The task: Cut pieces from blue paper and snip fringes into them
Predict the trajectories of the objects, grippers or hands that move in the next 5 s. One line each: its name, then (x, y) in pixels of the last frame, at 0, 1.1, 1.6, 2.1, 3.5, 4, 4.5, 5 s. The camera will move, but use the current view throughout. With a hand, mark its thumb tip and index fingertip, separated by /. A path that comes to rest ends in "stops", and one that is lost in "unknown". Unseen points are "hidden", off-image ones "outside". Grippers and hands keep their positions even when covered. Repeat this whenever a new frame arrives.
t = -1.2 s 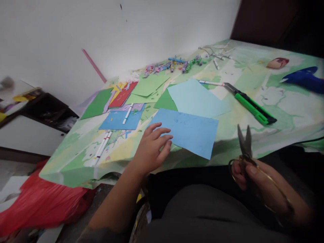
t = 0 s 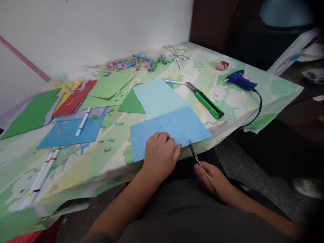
gold-handled scissors: (197, 161) (213, 166) (237, 148) hidden (148, 109) stops
large blue paper sheet: (168, 132) (152, 98) stops
small blue paper strip: hidden (200, 156) (198, 159) (199, 178) (132, 107) stops
left hand: (179, 146)/(174, 146) (192, 171)/(186, 175) (197, 162)/(196, 159) (192, 173)/(193, 179) (133, 106)/(139, 112) (132, 107)/(137, 115) stops
right hand: (193, 166)/(199, 178) (212, 171)/(215, 176) (232, 150)/(227, 156) unknown

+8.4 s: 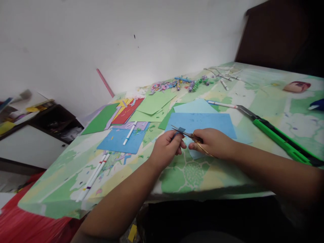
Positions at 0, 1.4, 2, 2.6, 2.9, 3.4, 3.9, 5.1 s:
left hand: (183, 134)/(184, 140) (182, 136)/(184, 140) (181, 139)/(184, 143) (181, 137)/(183, 142) (183, 136)/(185, 142) (181, 139)/(182, 149) (182, 138)/(185, 143) (182, 137)/(184, 144)

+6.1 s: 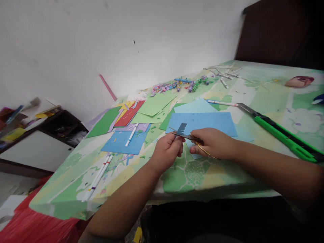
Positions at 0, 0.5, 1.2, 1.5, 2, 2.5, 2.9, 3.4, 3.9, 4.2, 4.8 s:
gold-handled scissors: (190, 138) (190, 138) (197, 128) (186, 129) (184, 130) (195, 122) (191, 133) (195, 126) (188, 133) (191, 129) (220, 204)
small blue paper strip: (181, 129) (179, 129) (173, 133) (167, 130) (166, 128) (177, 132) (179, 136) (185, 134) (183, 142) (183, 137) (175, 137)
left hand: (181, 137)/(183, 144) (180, 136)/(183, 143) (177, 134)/(177, 138) (170, 132)/(172, 132) (170, 130)/(171, 131) (184, 134)/(180, 139) (182, 141)/(177, 141) (186, 137)/(184, 143) (190, 145)/(185, 150) (187, 143)/(184, 148) (179, 138)/(180, 141)
right hand: (187, 150)/(198, 146) (187, 149)/(198, 146) (191, 134)/(202, 134) (187, 139)/(190, 135) (188, 137)/(189, 136) (185, 132)/(190, 130) (184, 142)/(190, 137) (192, 136)/(193, 133) (193, 141)/(193, 139) (191, 138)/(195, 137) (218, 200)/(221, 201)

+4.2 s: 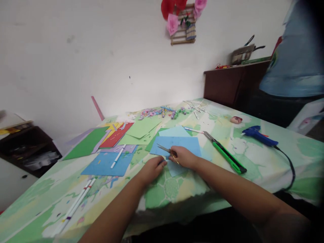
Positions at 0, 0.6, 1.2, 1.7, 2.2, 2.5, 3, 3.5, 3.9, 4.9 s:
gold-handled scissors: (170, 152) (188, 213) (172, 156) (168, 154) (168, 155) (169, 157) stops
small blue paper strip: (164, 159) (157, 159) (155, 154) (158, 154) stops
left hand: (167, 164)/(165, 168) (161, 160)/(162, 162) (159, 154)/(160, 158) (159, 151)/(160, 154) (160, 151)/(161, 156) (161, 153)/(162, 158) stops
right hand: (170, 160)/(173, 159) (187, 209)/(188, 210) (169, 165)/(177, 163) (165, 161)/(173, 159) (166, 161)/(174, 161) (167, 163)/(175, 163) (168, 164)/(176, 163) (169, 163)/(176, 163) (168, 164)/(177, 163) (167, 165)/(176, 164)

